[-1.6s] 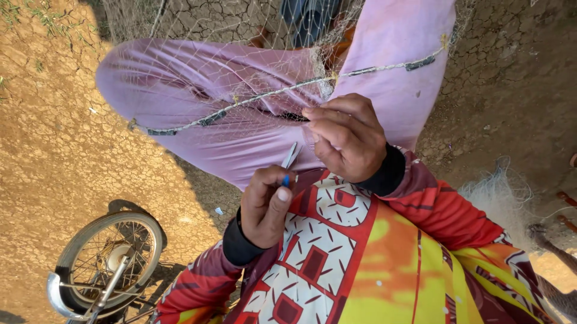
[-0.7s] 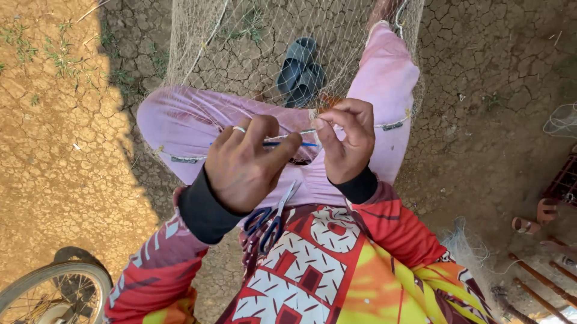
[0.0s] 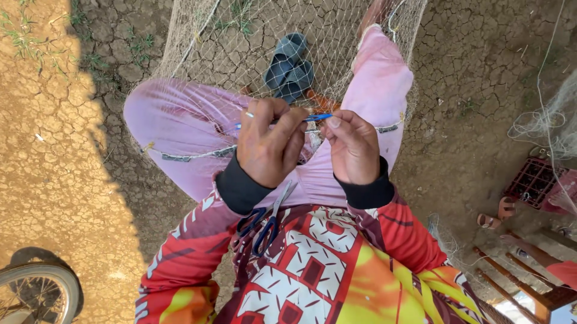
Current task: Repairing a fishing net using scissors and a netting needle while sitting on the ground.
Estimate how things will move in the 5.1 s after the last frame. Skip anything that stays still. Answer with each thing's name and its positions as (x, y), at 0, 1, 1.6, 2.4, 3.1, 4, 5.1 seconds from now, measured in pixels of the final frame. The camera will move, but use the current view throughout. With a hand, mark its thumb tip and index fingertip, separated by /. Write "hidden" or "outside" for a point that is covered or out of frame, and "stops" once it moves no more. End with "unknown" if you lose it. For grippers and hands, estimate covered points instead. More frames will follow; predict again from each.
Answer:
blue netting needle: (302, 120) (240, 152) (254, 162) (191, 178) (286, 112) (323, 228) (291, 141)
fishing net with weighted rope: (284, 81) (271, 96) (270, 97) (283, 104) (301, 114) (289, 109) (259, 106)
left hand: (305, 123)/(309, 113) (242, 164)/(264, 153) (255, 174)/(269, 169) (187, 190)/(194, 182) (267, 109)/(277, 102) (341, 231)/(340, 231) (287, 145)/(285, 141)
right hand: (332, 121)/(332, 117) (307, 130)/(312, 130) (314, 141)/(318, 145) (301, 149)/(301, 150) (308, 164)/(309, 164) (302, 169)/(298, 159) (320, 127)/(311, 141)

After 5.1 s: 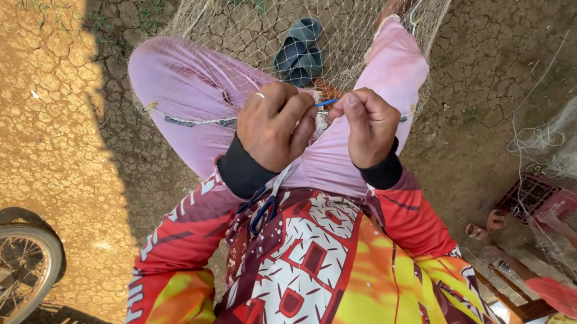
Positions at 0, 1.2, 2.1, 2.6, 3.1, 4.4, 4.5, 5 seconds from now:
blue netting needle: (320, 104) (271, 179) (271, 185) (334, 231) (316, 111) (331, 87) (314, 104) (209, 162)
fishing net with weighted rope: (288, 67) (297, 74) (314, 75) (315, 68) (306, 63) (289, 42) (285, 45) (296, 73)
left hand: (316, 108)/(313, 104) (263, 184)/(273, 172) (262, 190)/(272, 178) (313, 227)/(328, 219) (303, 105)/(303, 93) (328, 95)/(326, 71) (318, 108)/(316, 81) (226, 166)/(217, 145)
right hand: (349, 95)/(336, 112) (324, 117)/(313, 116) (324, 135)/(321, 134) (328, 116)/(353, 110) (339, 113)/(363, 71) (320, 94)/(341, 78) (311, 97)/(337, 78) (318, 99)/(338, 87)

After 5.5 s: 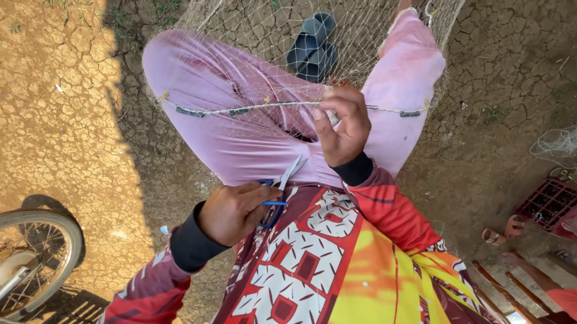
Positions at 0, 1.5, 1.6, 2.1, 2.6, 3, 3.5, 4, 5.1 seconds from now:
blue netting needle: (270, 203) (337, 149) (296, 220) (280, 196) (279, 211) (296, 220) (402, 144) (311, 117) (293, 161)
fishing net with weighted rope: (302, 67) (341, 73) (342, 67) (335, 72) (329, 73) (320, 73) (323, 64) (329, 66) (319, 69)
left hand: (267, 205)/(277, 195) (334, 155)/(347, 137) (314, 216)/(319, 198) (284, 199)/(297, 187) (269, 220)/(301, 191) (292, 222)/(316, 198) (404, 157)/(380, 132) (302, 115)/(293, 102) (297, 174)/(298, 147)
right hand: (315, 108)/(321, 104) (353, 135)/(304, 139) (352, 126)/(304, 119) (304, 127)/(303, 117) (314, 125)/(313, 116) (313, 129)/(314, 122) (324, 128)/(319, 131) (327, 130)/(326, 122) (308, 128)/(310, 127)

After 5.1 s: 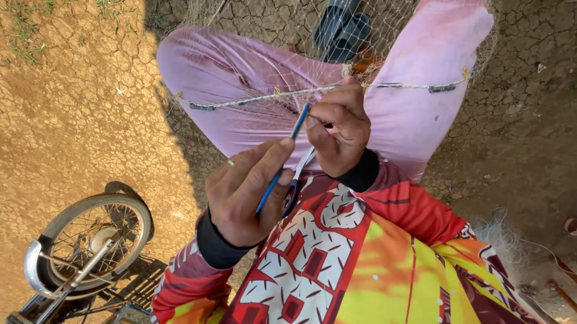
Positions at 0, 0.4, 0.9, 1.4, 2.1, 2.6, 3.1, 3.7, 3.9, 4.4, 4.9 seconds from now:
blue netting needle: (283, 157) (186, 173) (330, 235) (283, 129) (310, 121) (288, 258) (269, 191) (320, 168) (345, 165) (290, 143) (284, 160)
fishing net with weighted rope: (316, 54) (315, 56) (303, 63) (314, 55) (313, 54) (316, 54) (311, 58) (294, 59) (288, 61) (291, 59) (287, 62)
left hand: (289, 170)/(286, 143) (196, 185)/(215, 163) (315, 233)/(315, 226) (273, 119)/(269, 100) (300, 134)/(306, 95) (300, 236)/(297, 226) (273, 204)/(283, 187) (309, 177)/(314, 163) (329, 176)/(333, 161) (276, 155)/(275, 124) (268, 153)/(267, 156)
right hand: (308, 119)/(309, 118) (312, 115)/(311, 116) (300, 151)/(307, 136) (335, 118)/(323, 133) (335, 117)/(321, 125) (325, 102)/(308, 116) (323, 110)/(305, 114) (320, 106)/(320, 97) (322, 112)/(325, 89) (354, 84)/(348, 84) (333, 91)/(334, 86)

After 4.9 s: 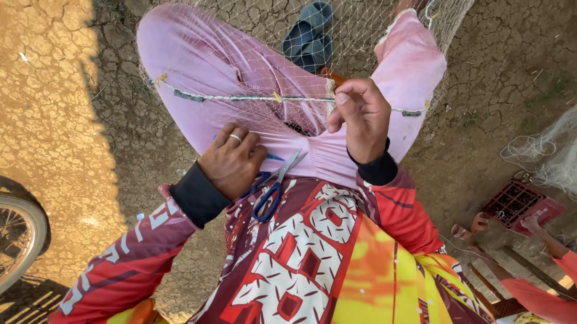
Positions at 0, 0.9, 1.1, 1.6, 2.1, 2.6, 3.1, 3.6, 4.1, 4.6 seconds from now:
blue netting needle: (271, 157) (244, 140) stops
blue-handled scissors: (276, 182) (260, 199) (289, 181) (307, 156) (307, 155) (310, 150) (310, 149) (298, 160) (300, 162) (280, 169)
fishing net with weighted rope: (298, 59) (296, 58) (291, 56) (293, 53) (294, 53) (285, 54) (285, 56) (280, 55) (283, 56) (303, 57)
left hand: (261, 148)/(257, 151) (264, 228)/(272, 189) (299, 202)/(300, 163) (317, 177)/(317, 146) (320, 176)/(317, 144) (326, 163)/(322, 136) (326, 164)/(325, 138) (307, 183)/(316, 161) (308, 182)/(316, 160) (264, 185)/(261, 177)
right hand: (340, 95)/(339, 91) (349, 98)/(344, 98) (350, 101)/(347, 101) (350, 102)/(348, 101) (353, 101)/(350, 100) (355, 103)/(352, 100) (356, 102)/(353, 101) (352, 100)/(349, 101) (362, 101)/(356, 98) (332, 91)/(325, 88)

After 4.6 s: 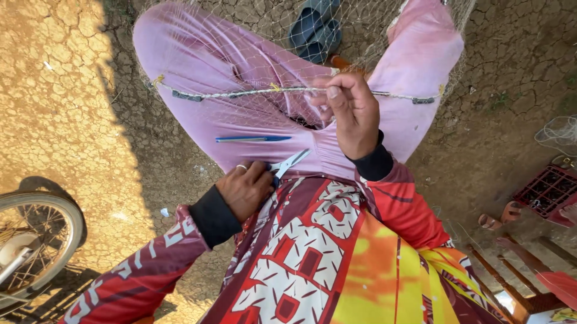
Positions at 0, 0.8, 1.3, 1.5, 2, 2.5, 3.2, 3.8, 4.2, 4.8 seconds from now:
blue netting needle: (253, 139) (283, 142) (351, 223) (456, 252) (300, 112) (322, 114) (311, 109) (480, 75) (501, 79) (469, 41)
fishing net with weighted rope: (302, 54) (333, 50) (335, 44) (342, 44) (348, 49) (349, 48) (356, 50) (338, 17) (318, 12) outside
left hand: (272, 184)/(269, 176) (275, 164)/(283, 141) (389, 238)/(391, 235) (443, 259)/(462, 245) (305, 120)/(309, 113) (341, 123)/(354, 97) (333, 122)/(325, 115) (491, 89)/(481, 79) (490, 90)/(494, 65) (467, 46)/(445, 30)
right hand: (333, 87)/(327, 84) (327, 88)/(321, 82) (328, 96)/(327, 86) (341, 117)/(323, 97) (363, 119)/(317, 106) (363, 116)/(311, 112) (325, 114)/(319, 90) (329, 115)/(317, 105) (329, 104)/(321, 97) (341, 102)/(338, 95)

